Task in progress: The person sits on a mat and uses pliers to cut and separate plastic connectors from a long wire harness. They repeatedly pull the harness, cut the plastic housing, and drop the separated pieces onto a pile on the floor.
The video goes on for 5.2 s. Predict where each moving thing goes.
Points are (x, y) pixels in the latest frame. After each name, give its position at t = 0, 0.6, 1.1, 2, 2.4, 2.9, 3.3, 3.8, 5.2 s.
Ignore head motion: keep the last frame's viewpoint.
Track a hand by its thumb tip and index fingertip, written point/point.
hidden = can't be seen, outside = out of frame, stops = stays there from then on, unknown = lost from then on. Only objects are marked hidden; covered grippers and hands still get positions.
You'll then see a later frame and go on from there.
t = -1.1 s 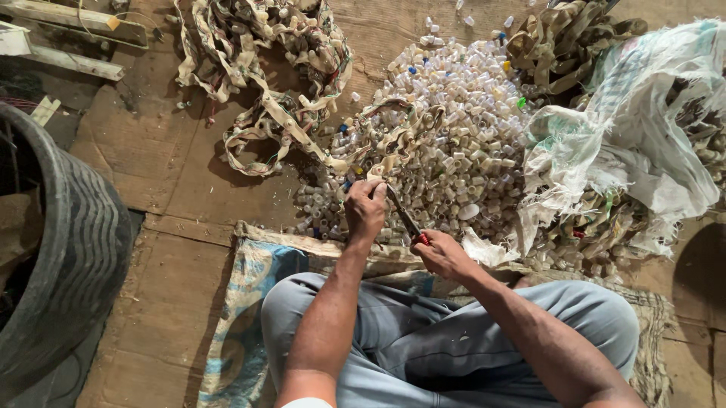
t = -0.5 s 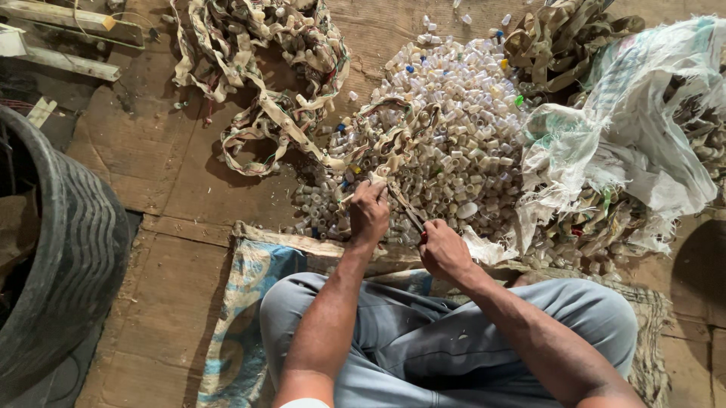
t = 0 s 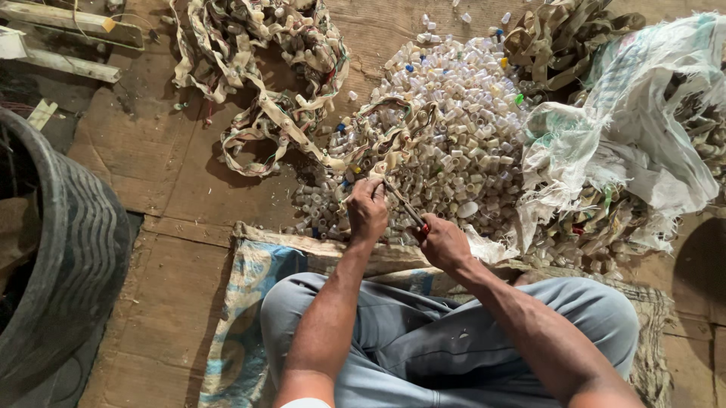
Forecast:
red-handled pliers: (411, 215) (419, 216) (425, 238) (425, 238) (425, 238) (425, 238) (422, 224) (425, 214) (411, 216)
long beige wire harness: (379, 171) (378, 170) (402, 181) (406, 197) (416, 192) (415, 191) (398, 183) (385, 180) (382, 178)
left hand: (380, 185)/(382, 183) (377, 186)/(372, 181) (398, 201)/(391, 174) (384, 186)/(388, 179) (409, 208)/(410, 193) (409, 202)/(410, 196) (391, 187)/(388, 182) (375, 182)/(373, 177) (378, 188)/(378, 180)
right hand: (411, 229)/(424, 231) (418, 226)/(423, 235) (424, 211)/(432, 198) (429, 202)/(424, 196) (422, 206)/(417, 197) (424, 201)/(424, 188) (421, 239)/(437, 232) (422, 237)/(426, 244) (407, 235)/(423, 222)

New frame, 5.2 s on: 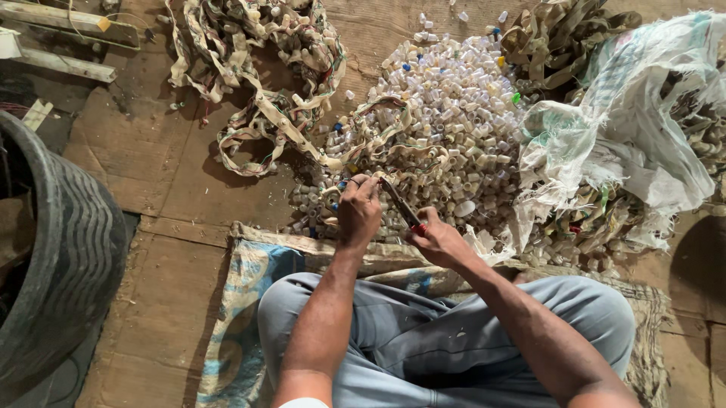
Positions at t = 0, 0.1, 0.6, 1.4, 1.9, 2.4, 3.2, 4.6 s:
red-handled pliers: (407, 214) (407, 213) (416, 224) (428, 246) (428, 246) (428, 246) (428, 246) (403, 217)
long beige wire harness: (378, 177) (378, 177) (375, 180) (393, 194) (397, 200) (404, 205) (406, 204) (374, 182)
left hand: (375, 186)/(374, 179) (375, 186)/(375, 179) (358, 177)/(357, 175) (381, 189)/(386, 187) (373, 197)/(350, 181) (400, 210)/(396, 204) (392, 198)/(391, 196) (368, 184)/(368, 185)
right hand: (404, 234)/(420, 221) (400, 239)/(427, 240) (411, 238)/(429, 261) (411, 212)/(403, 194) (412, 201)/(408, 197) (416, 198)/(412, 196) (422, 200)/(420, 198) (415, 240)/(418, 238)

